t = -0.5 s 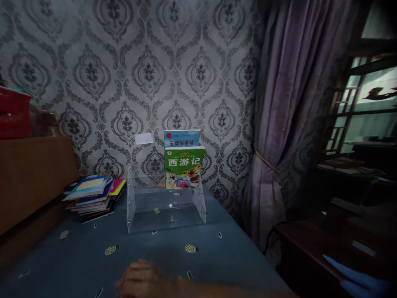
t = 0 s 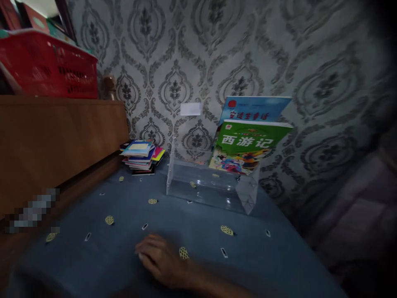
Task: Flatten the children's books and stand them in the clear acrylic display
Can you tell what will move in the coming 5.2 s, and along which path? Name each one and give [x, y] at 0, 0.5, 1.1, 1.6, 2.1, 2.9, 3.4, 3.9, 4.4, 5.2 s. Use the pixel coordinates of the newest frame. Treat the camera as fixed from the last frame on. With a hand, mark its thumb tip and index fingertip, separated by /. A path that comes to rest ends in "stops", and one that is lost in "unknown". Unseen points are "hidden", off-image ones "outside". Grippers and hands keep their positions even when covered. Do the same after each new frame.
blue children's book with a carp cover: [138, 148] [138, 148] [139, 148] [124, 200] [152, 230] [196, 232] [198, 232] [201, 230] stops
right hand: [139, 256]/[133, 256] [144, 241]/[137, 247] [141, 247]/[138, 249] [145, 237]/[141, 247] [169, 265]/[163, 264] unknown

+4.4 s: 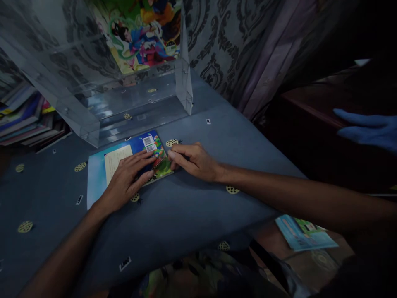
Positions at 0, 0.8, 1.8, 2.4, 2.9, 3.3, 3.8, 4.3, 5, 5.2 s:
left hand: [153, 172]/[159, 158] [159, 178]/[161, 158] [156, 174]/[161, 159] [156, 175]/[160, 159] [158, 178]/[161, 158] [157, 177]/[159, 158] [154, 172]/[159, 159] [158, 177]/[162, 160] [159, 178]/[164, 161] [153, 173]/[158, 158]
right hand: [168, 153]/[173, 167] [170, 148]/[174, 163] [169, 152]/[175, 165] [170, 158]/[176, 168] [173, 155]/[176, 167] [171, 158]/[173, 167] [171, 157]/[164, 158] [171, 157]/[165, 159] [168, 175]/[174, 178] [170, 180]/[175, 186]

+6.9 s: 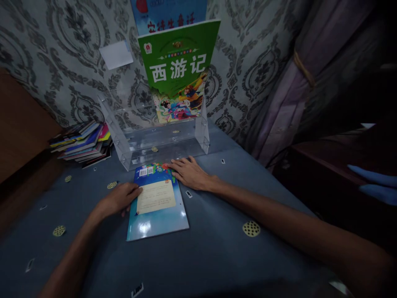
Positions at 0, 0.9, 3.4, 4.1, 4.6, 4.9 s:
blue children's book with a carp cover: [156, 199] [157, 202] [165, 200] [156, 199] stops
left hand: [146, 189]/[136, 199] [160, 175]/[164, 167] [170, 181]/[174, 177] [174, 194]/[183, 186] [176, 198]/[185, 191] [178, 201]/[187, 195]

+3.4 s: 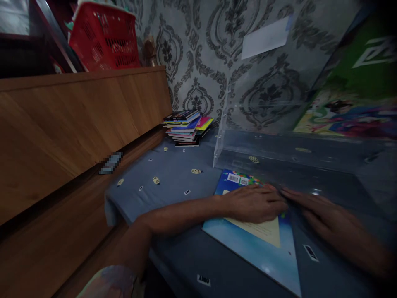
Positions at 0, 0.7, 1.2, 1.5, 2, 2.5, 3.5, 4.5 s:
blue children's book with a carp cover: [254, 225] [243, 216] [244, 216] [245, 217] [246, 216] [248, 215] [250, 216] [242, 216]
left hand: [277, 210]/[283, 209] [287, 234]/[304, 233] [291, 241]/[308, 244] [297, 249]/[312, 252] [297, 257]/[315, 266] [296, 267]/[319, 282] outside [263, 197]/[265, 185]

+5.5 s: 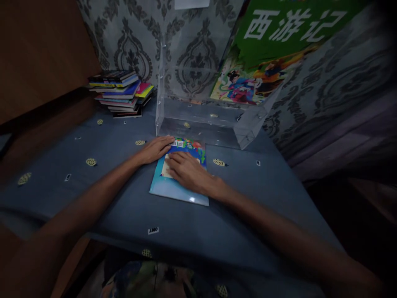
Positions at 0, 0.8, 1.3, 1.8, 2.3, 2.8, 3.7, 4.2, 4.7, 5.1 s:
blue children's book with a carp cover: [181, 170] [181, 169] [180, 170] [179, 169] [181, 167] [182, 168] [180, 172] [182, 168] [180, 179] [181, 184]
left hand: [171, 146]/[176, 141] [171, 147]/[176, 141] [172, 146]/[175, 141] [171, 148]/[174, 141] [176, 192]/[180, 167] [212, 220]/[221, 189] [205, 154]/[206, 144] [214, 217]/[224, 192] [215, 244]/[228, 214] [175, 172]/[173, 155]
right hand: [166, 169]/[164, 165] [179, 178]/[175, 158] [195, 154]/[193, 143] [193, 157]/[194, 143] [192, 157]/[194, 143] [199, 148]/[193, 142] [213, 137]/[203, 133] [200, 150]/[196, 142] [195, 167]/[195, 150] [196, 179]/[197, 157]

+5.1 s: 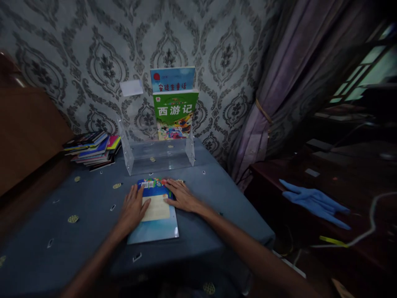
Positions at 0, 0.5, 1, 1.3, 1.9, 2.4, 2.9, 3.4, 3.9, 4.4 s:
blue children's book with a carp cover: [154, 209] [156, 207] [160, 188] [166, 175] [163, 199] [171, 178] [172, 93] [174, 100] [175, 105] [174, 118]
left hand: [148, 200]/[145, 188] [140, 184]/[138, 183] [158, 167]/[161, 159] [152, 190]/[169, 188] [142, 207]/[141, 192] [156, 174]/[154, 170] [156, 98]/[154, 96] [161, 102]/[158, 102] [163, 107]/[161, 106] [160, 115]/[155, 112]
right hand: [164, 200]/[162, 184] [166, 193]/[165, 181] [174, 163]/[170, 160] [193, 164]/[187, 156] [180, 209]/[184, 207] [191, 195]/[191, 194] [187, 115]/[188, 115] [188, 122]/[190, 124] [188, 124]/[192, 122] [191, 123]/[189, 118]

